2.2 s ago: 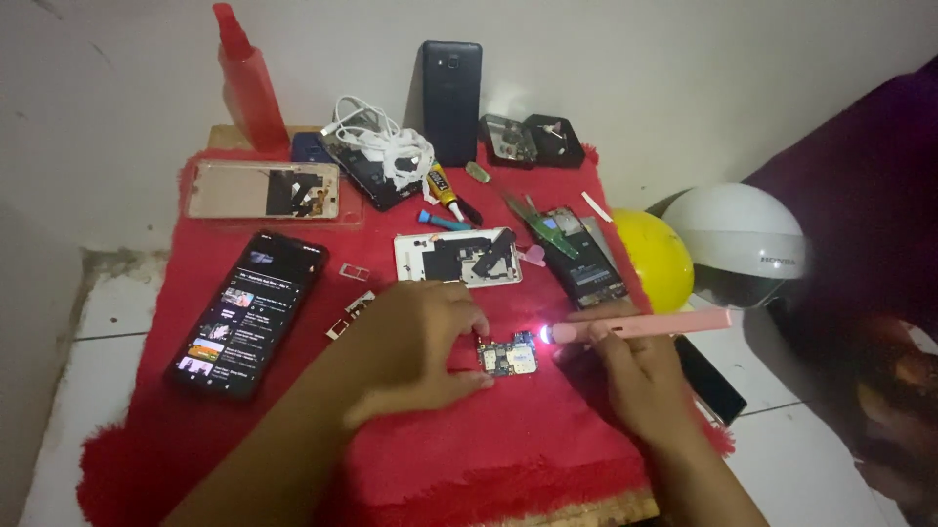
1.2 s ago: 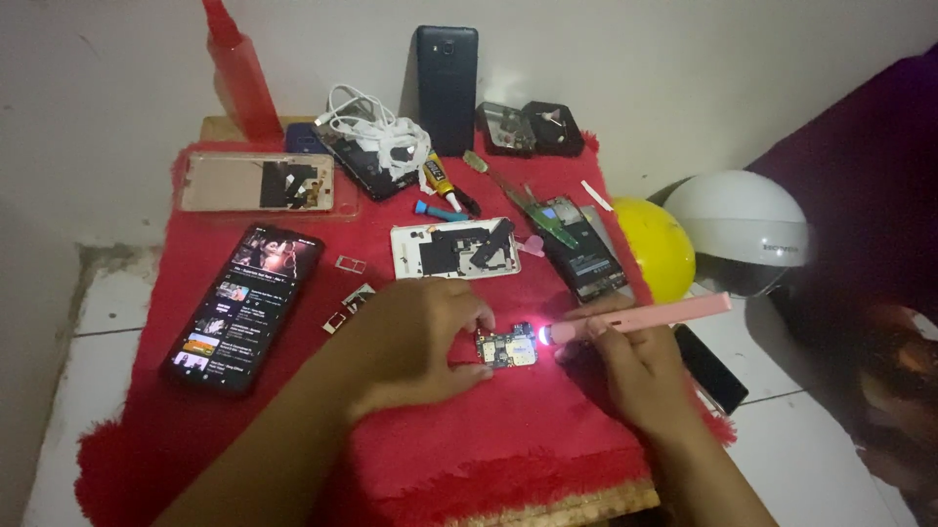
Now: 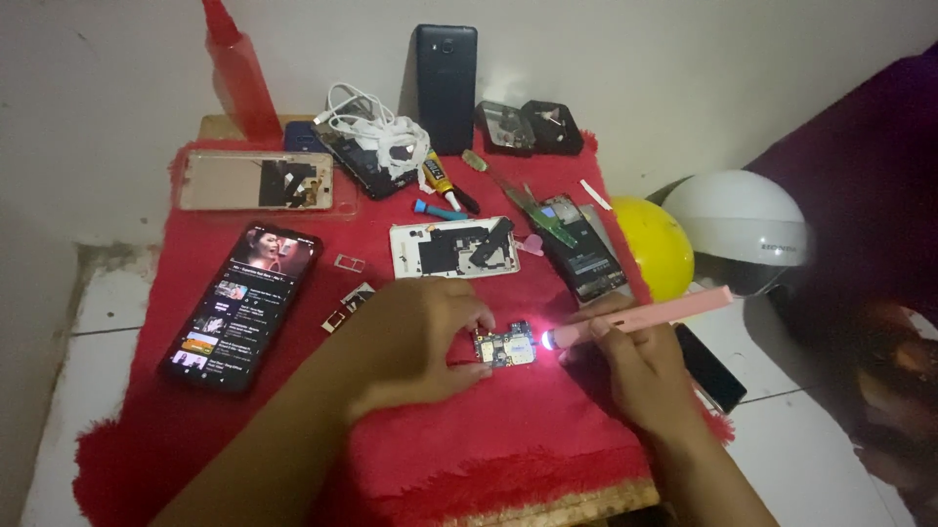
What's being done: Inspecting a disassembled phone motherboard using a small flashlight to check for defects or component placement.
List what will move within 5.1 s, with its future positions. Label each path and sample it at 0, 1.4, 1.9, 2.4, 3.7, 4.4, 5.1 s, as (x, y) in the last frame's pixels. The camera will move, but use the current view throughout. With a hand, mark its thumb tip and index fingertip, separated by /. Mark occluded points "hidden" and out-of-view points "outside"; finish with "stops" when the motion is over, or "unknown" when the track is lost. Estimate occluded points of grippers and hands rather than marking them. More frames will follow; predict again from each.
pink pen-shaped flashlight: (640, 318) (635, 320) (640, 319) (640, 316) (641, 313) (640, 314) (656, 307)
left hand: (487, 374)/(491, 327) (485, 373)/(491, 326) (485, 372)/(490, 328) (486, 372)/(490, 331) (488, 369)/(495, 327) (487, 368)/(496, 328) (480, 314)/(518, 281)
right hand: (594, 315)/(567, 317) (597, 318)/(566, 335) (600, 315)/(569, 330) (595, 311)/(567, 316) (594, 306)/(562, 310) (599, 305)/(563, 309) (626, 289)/(583, 297)

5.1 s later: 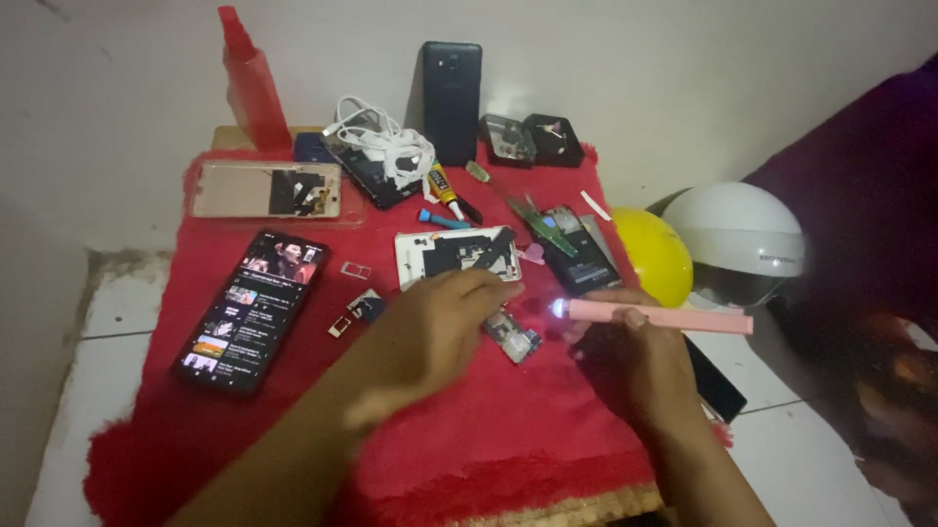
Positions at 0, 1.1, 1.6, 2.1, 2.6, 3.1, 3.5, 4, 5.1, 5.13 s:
pink pen-shaped flashlight: (654, 316) (667, 372) (658, 402) (655, 395) stops
left hand: (482, 321)/(519, 290) (529, 362)/(539, 300) (529, 381)/(533, 294) stops
right hand: (624, 299)/(583, 306) (614, 338)/(611, 323) (607, 375)/(596, 360) (604, 380)/(595, 356) (602, 379)/(592, 355) stops

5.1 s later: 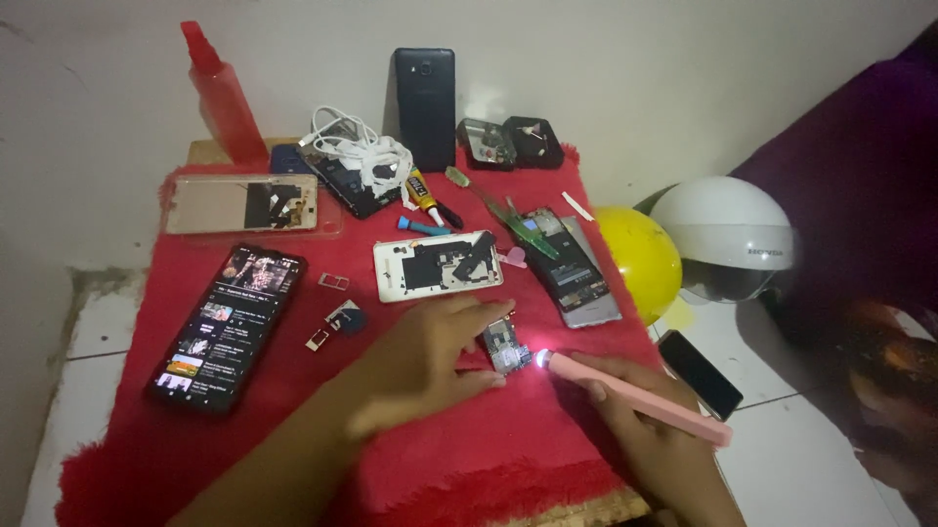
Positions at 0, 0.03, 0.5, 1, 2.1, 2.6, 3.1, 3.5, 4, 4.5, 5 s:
small phone motherboard: (504, 347) (504, 347) (503, 346) (504, 344) (504, 343) (493, 309) (432, 245) (385, 212) (386, 207) (389, 219) (397, 219)
pink pen-shaped flashlight: (635, 397) (634, 397) (634, 397) (634, 394) (634, 400) (685, 409) (613, 324) (518, 298) (469, 314) (467, 310) (471, 303)
left hand: (503, 385)/(512, 301) (502, 384)/(512, 301) (498, 381)/(510, 301) (502, 383)/(511, 300) (506, 370)/(511, 299) (479, 289)/(495, 257) (426, 240)/(424, 204) (376, 222)/(372, 219) (387, 225)/(383, 222) (392, 227)/(394, 222) (398, 232)/(393, 239)
right hand: (585, 375)/(577, 356) (584, 375)/(575, 355) (583, 375)/(571, 355) (579, 379)/(575, 350) (583, 378)/(573, 354) (626, 374)/(616, 352) (556, 290)/(548, 274) (459, 248)/(473, 222) (421, 264)/(431, 232) (417, 257)/(431, 219) (418, 256)/(432, 222)

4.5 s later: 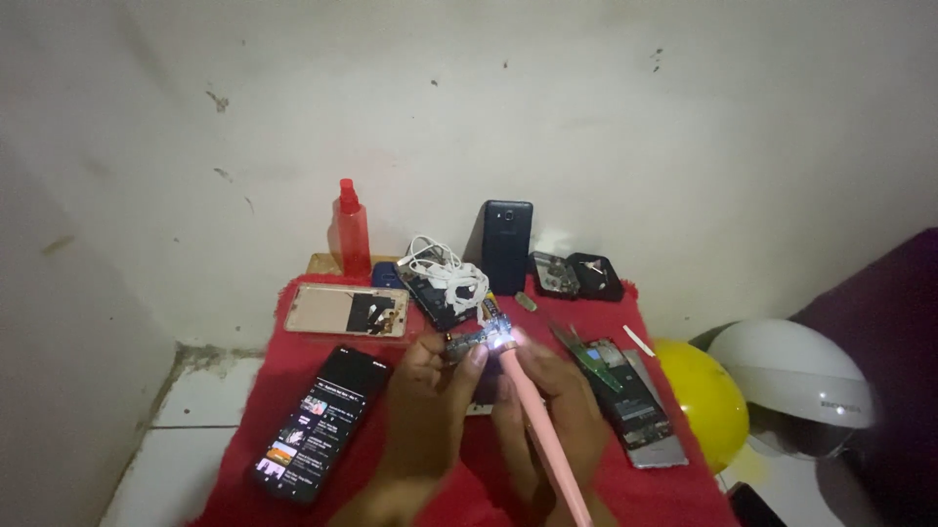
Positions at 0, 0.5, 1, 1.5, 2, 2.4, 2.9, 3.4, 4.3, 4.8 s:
left hand: (480, 349)/(480, 343) (483, 353)/(476, 357) stops

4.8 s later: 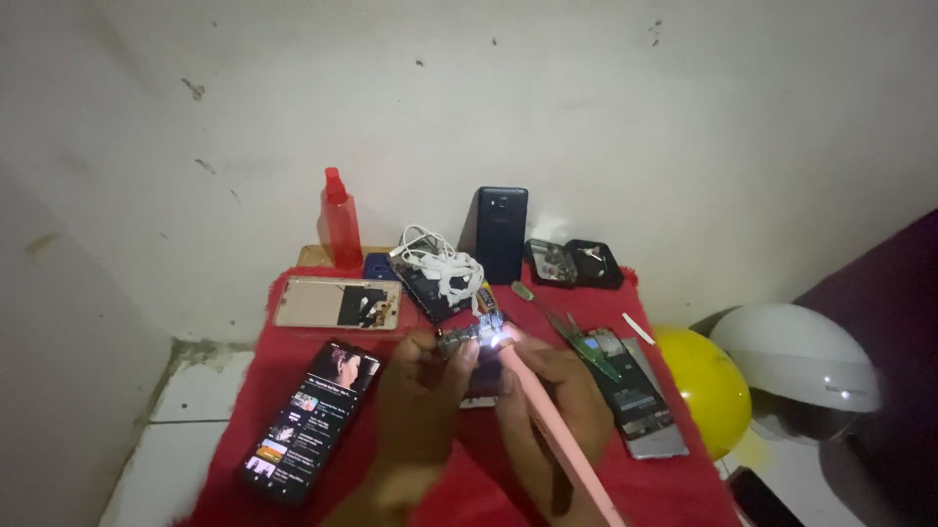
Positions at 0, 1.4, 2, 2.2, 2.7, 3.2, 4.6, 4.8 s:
small phone motherboard: (469, 334) (469, 336) (468, 337) (468, 336) (468, 336) (467, 338) (473, 340) (493, 353)
pink pen-shaped flashlight: (560, 433) (564, 439) (560, 436) (561, 436) (559, 435) (561, 439) (592, 395) (568, 391)
left hand: (469, 347)/(462, 351) (469, 349)/(465, 351) (468, 350)/(462, 355) (469, 349)/(464, 351) (469, 348)/(462, 353) (468, 349)/(460, 351) (472, 339)/(472, 347) (478, 348)/(485, 354)
right hand: (502, 374)/(513, 350) (504, 372)/(516, 349) (499, 374)/(515, 351) (499, 376)/(513, 349) (502, 373)/(513, 349) (502, 372)/(513, 351) (549, 353)/(557, 325) (503, 397)/(533, 351)

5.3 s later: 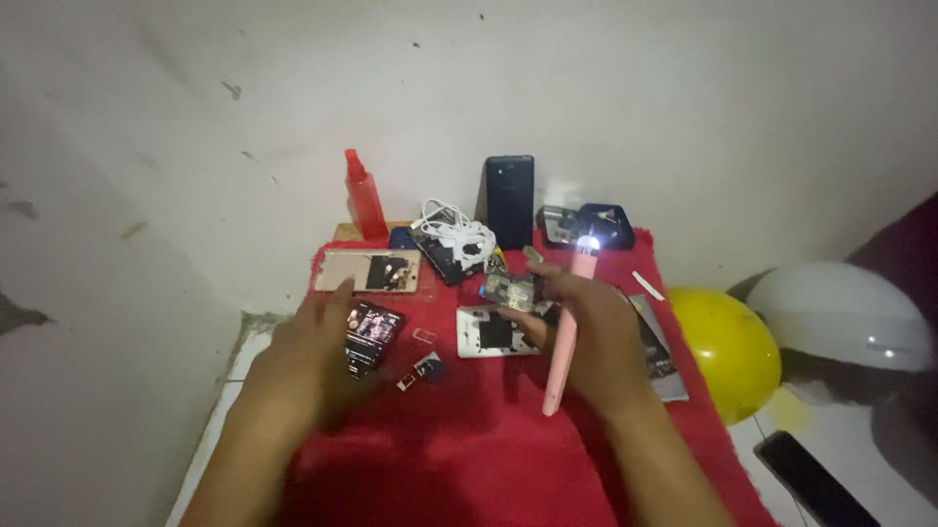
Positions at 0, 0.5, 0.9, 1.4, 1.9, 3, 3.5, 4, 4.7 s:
small phone motherboard: (509, 290) (511, 291) (508, 292) (505, 298) (498, 298) (493, 310) (485, 291) (493, 295) (494, 297)
pink pen-shaped flashlight: (569, 325) (567, 328) (563, 328) (559, 332) (563, 332) (558, 338) (595, 358) (573, 381) (571, 379)
black smartphone with lit screen: (358, 348) (341, 374) (292, 391) (204, 416) hidden hidden hidden hidden hidden
left hand: (410, 368)/(349, 278) (342, 430)/(322, 329) (289, 414)/(260, 345) (234, 440)/(149, 394) (185, 439)/(154, 432) (498, 311)/(511, 323) (489, 298)/(510, 291) (494, 305)/(512, 308) (496, 308)/(512, 318)
right hand: (508, 325)/(537, 301) (511, 324)/(536, 301) (508, 325)/(530, 295) (504, 327)/(526, 304) (509, 315)/(540, 298) (509, 335)/(535, 304) (545, 312)/(561, 269) (513, 325)/(528, 297) (510, 327)/(522, 295)

